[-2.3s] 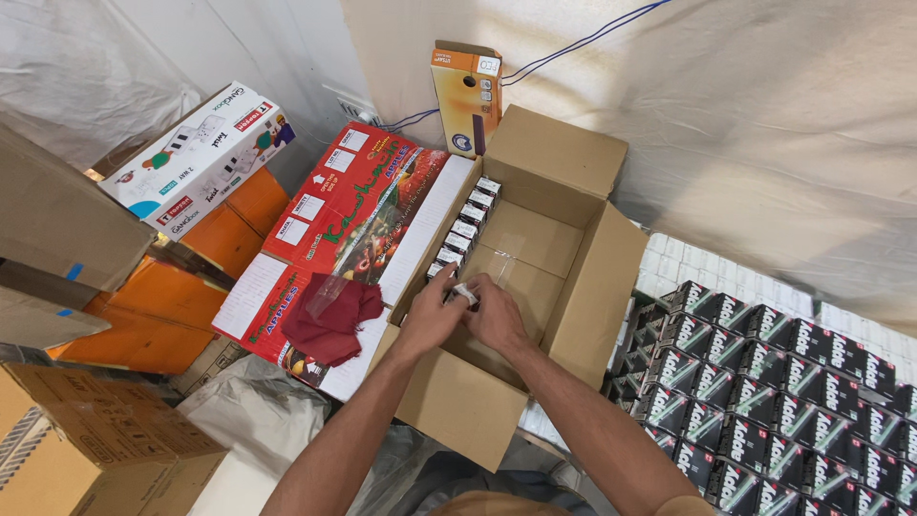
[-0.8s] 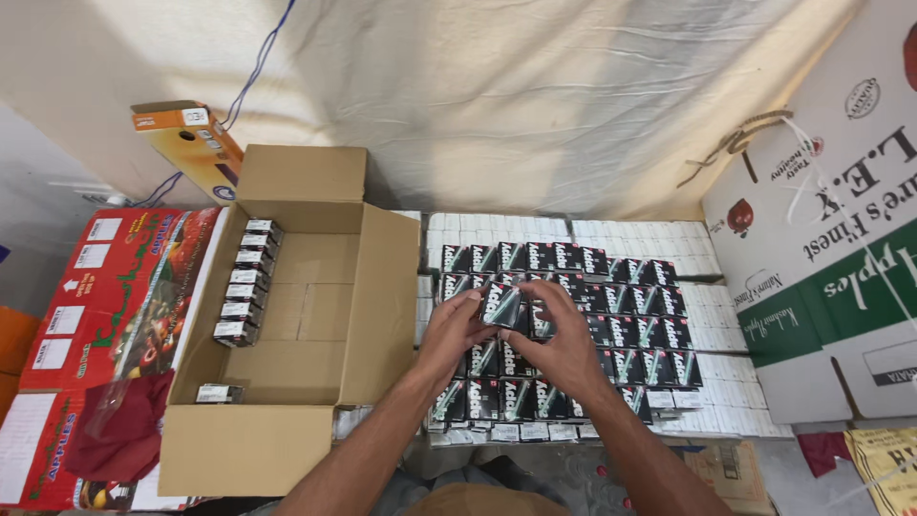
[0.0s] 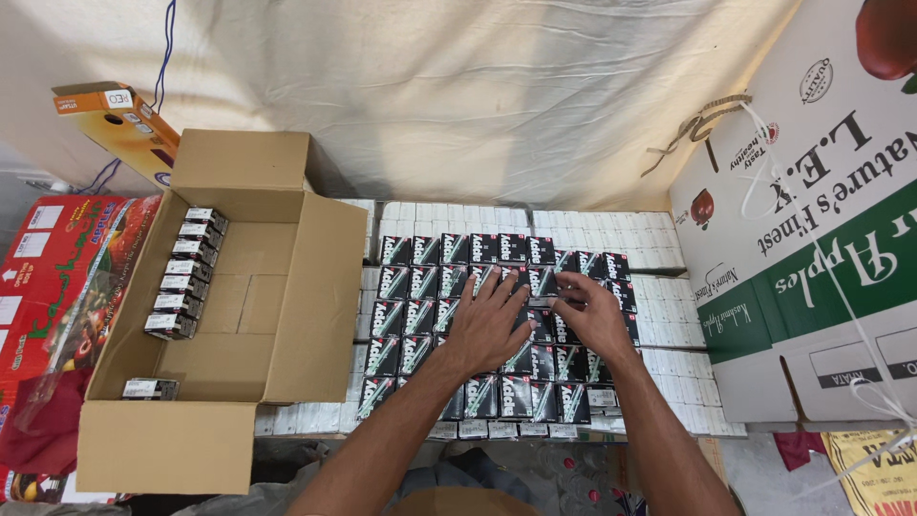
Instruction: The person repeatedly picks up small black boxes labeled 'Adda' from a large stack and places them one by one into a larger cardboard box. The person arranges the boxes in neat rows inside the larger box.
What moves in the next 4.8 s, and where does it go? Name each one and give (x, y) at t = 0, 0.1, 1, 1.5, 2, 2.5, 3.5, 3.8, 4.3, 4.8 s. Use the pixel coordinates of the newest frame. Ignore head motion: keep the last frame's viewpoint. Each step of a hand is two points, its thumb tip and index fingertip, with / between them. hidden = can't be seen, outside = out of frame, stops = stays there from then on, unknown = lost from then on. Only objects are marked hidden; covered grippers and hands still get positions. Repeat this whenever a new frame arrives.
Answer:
small black Adda box: (168, 325) (168, 325) (168, 325) (168, 325) (168, 325) (168, 325) (199, 317) (234, 288) (347, 277) (465, 299)
left hand: (534, 321)/(529, 287) (529, 320)/(529, 288) (487, 321)/(502, 279) (326, 324)/(333, 289) (178, 354)/(181, 322) (131, 338)/(118, 312) (180, 336)/(166, 292) (193, 297)/(202, 271) (310, 280)/(323, 261) (438, 300)/(443, 276)
right hand: (551, 306)/(557, 277) (552, 307)/(557, 276) (533, 295)/(530, 258) (357, 309)/(356, 270) (216, 332)/(209, 295) (165, 349)/(165, 318) (160, 316)/(182, 305) (189, 303)/(211, 268) (318, 310)/(323, 239) (451, 330)/(468, 275)

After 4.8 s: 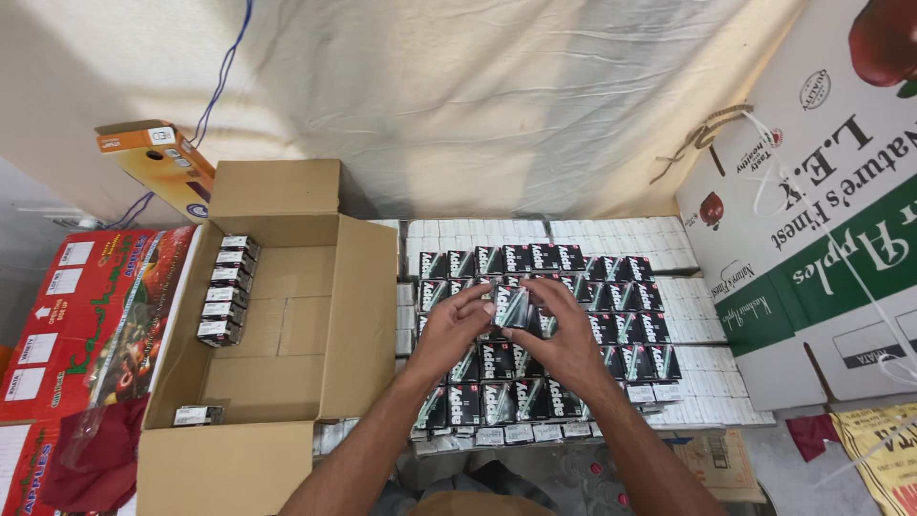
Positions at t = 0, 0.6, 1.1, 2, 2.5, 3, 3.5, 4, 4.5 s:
small black Adda box: (512, 307) (584, 319) (576, 321) stops
small black Adda box: (216, 331) (216, 331) (216, 331) (216, 331) (216, 331) (216, 331) (211, 336) (237, 341) (257, 312)
left hand: (493, 307)/(492, 285) (572, 344)/(576, 310) (573, 349)/(574, 321) (380, 326)/(381, 296) (229, 368)/(223, 338) (182, 352)/(186, 339) (148, 325)/(185, 338) (191, 341)/(211, 342) (218, 304)/(233, 306)
right hand: (508, 335)/(521, 282) (589, 348)/(603, 305) (600, 347)/(595, 310) (410, 308)/(399, 269) (274, 339)/(258, 310) (219, 343)/(220, 320) (215, 343)/(212, 321) (218, 358)/(221, 332) (216, 343)/(235, 287)

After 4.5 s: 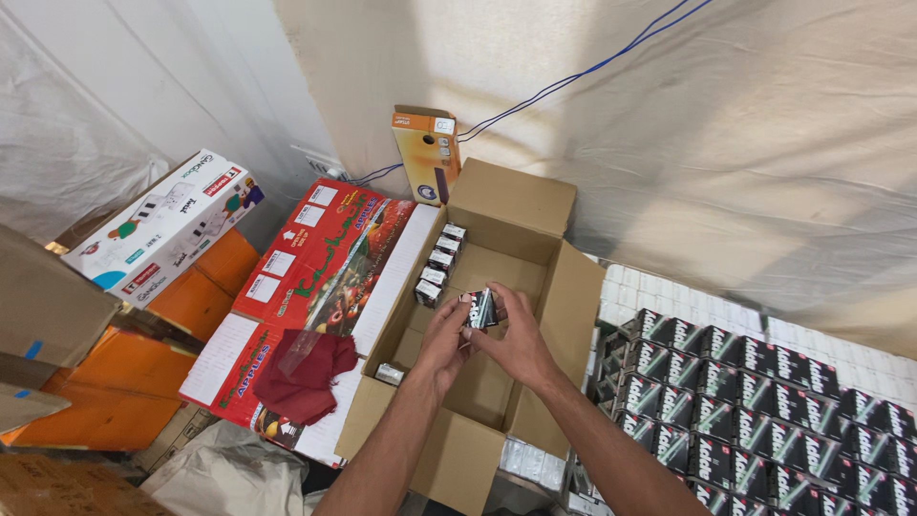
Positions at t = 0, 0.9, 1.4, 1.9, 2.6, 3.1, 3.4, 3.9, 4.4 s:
small black Adda box: (480, 308) (764, 406) (844, 498) (816, 498) stops
left hand: (470, 295)/(472, 298) (783, 391)/(756, 361) outside/(874, 486) outside/(851, 499) (824, 507)/(842, 483) (680, 409)/(689, 377) (566, 371)/(567, 340) (447, 328)/(434, 304) (424, 292)/(413, 290)
right hand: (468, 333)/(489, 284) (792, 450)/(824, 394) outside/(910, 490) outside/(883, 491) outside/(894, 495) (764, 451)/(759, 402) (620, 392)/(613, 348) (467, 332)/(463, 302) (438, 303)/(441, 283)

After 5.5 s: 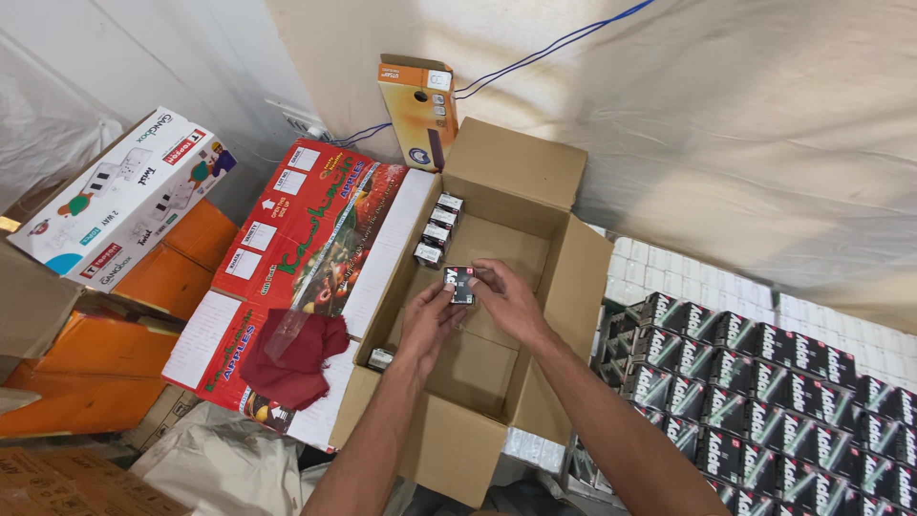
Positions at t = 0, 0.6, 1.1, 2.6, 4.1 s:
small black Adda box: (460, 284) (619, 333) (795, 435) outside hidden
left hand: (454, 286)/(455, 279) (624, 341)/(615, 324) (819, 453)/(790, 410) outside (442, 342)/(446, 323)
right hand: (472, 282)/(473, 262) (651, 368)/(663, 314) (849, 504)/(876, 434) outside (472, 342)/(458, 319)

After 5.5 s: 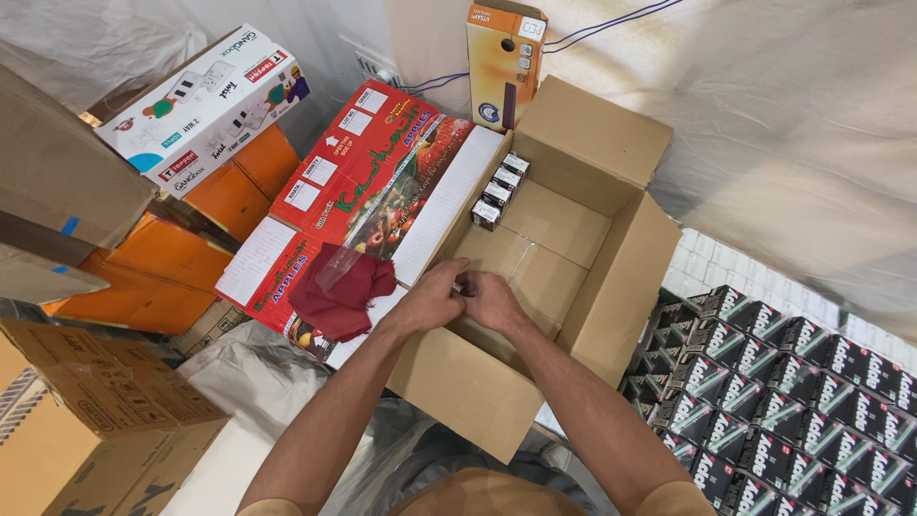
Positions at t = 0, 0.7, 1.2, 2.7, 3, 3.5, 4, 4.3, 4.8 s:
small black Adda box: (461, 287) (573, 283) (734, 361) outside outside outside stops
left hand: (464, 300)/(467, 259) (554, 281)/(578, 283) (707, 364)/(707, 322) outside outside outside (778, 354)/(795, 319) (630, 306)/(640, 276) (505, 231)/(494, 217)
right hand: (450, 296)/(455, 287) (570, 315)/(590, 258) (734, 393)/(769, 340) outside outside outside (830, 366)/(838, 330) (680, 304)/(680, 277) (521, 251)/(519, 232)

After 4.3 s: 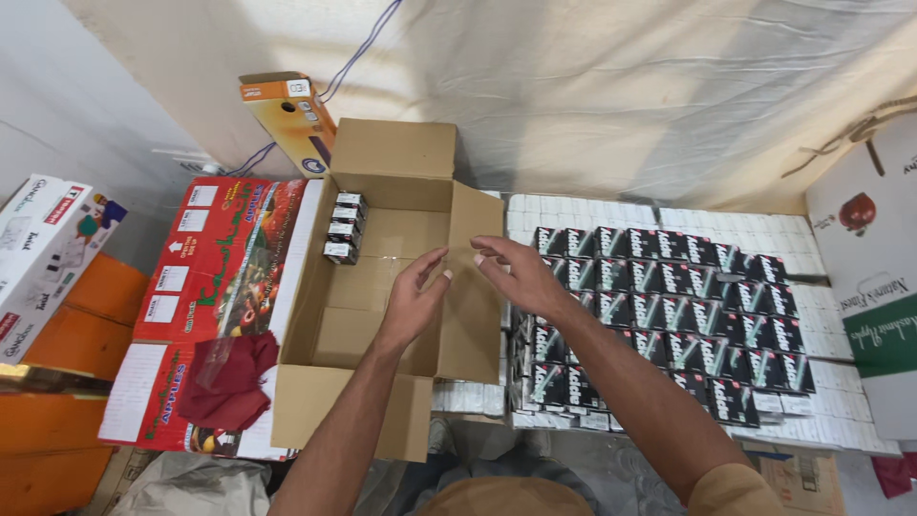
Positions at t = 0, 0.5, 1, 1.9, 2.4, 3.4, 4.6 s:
small black Adda box: (340, 252) (340, 252) (340, 253) (363, 253) (474, 257) (741, 302) (732, 289)
left hand: (448, 277)/(449, 250) (336, 260)/(331, 252) (323, 246)/(340, 255) (338, 235)/(350, 245) (460, 250)/(461, 247) (734, 309)/(739, 291) (746, 330)/(744, 299)
right hand: (477, 258)/(473, 237) (356, 270)/(354, 255) (338, 259)/(342, 239) (360, 238)/(364, 228) (464, 268)/(457, 222) (741, 330)/(762, 279) (747, 312)/(755, 276)

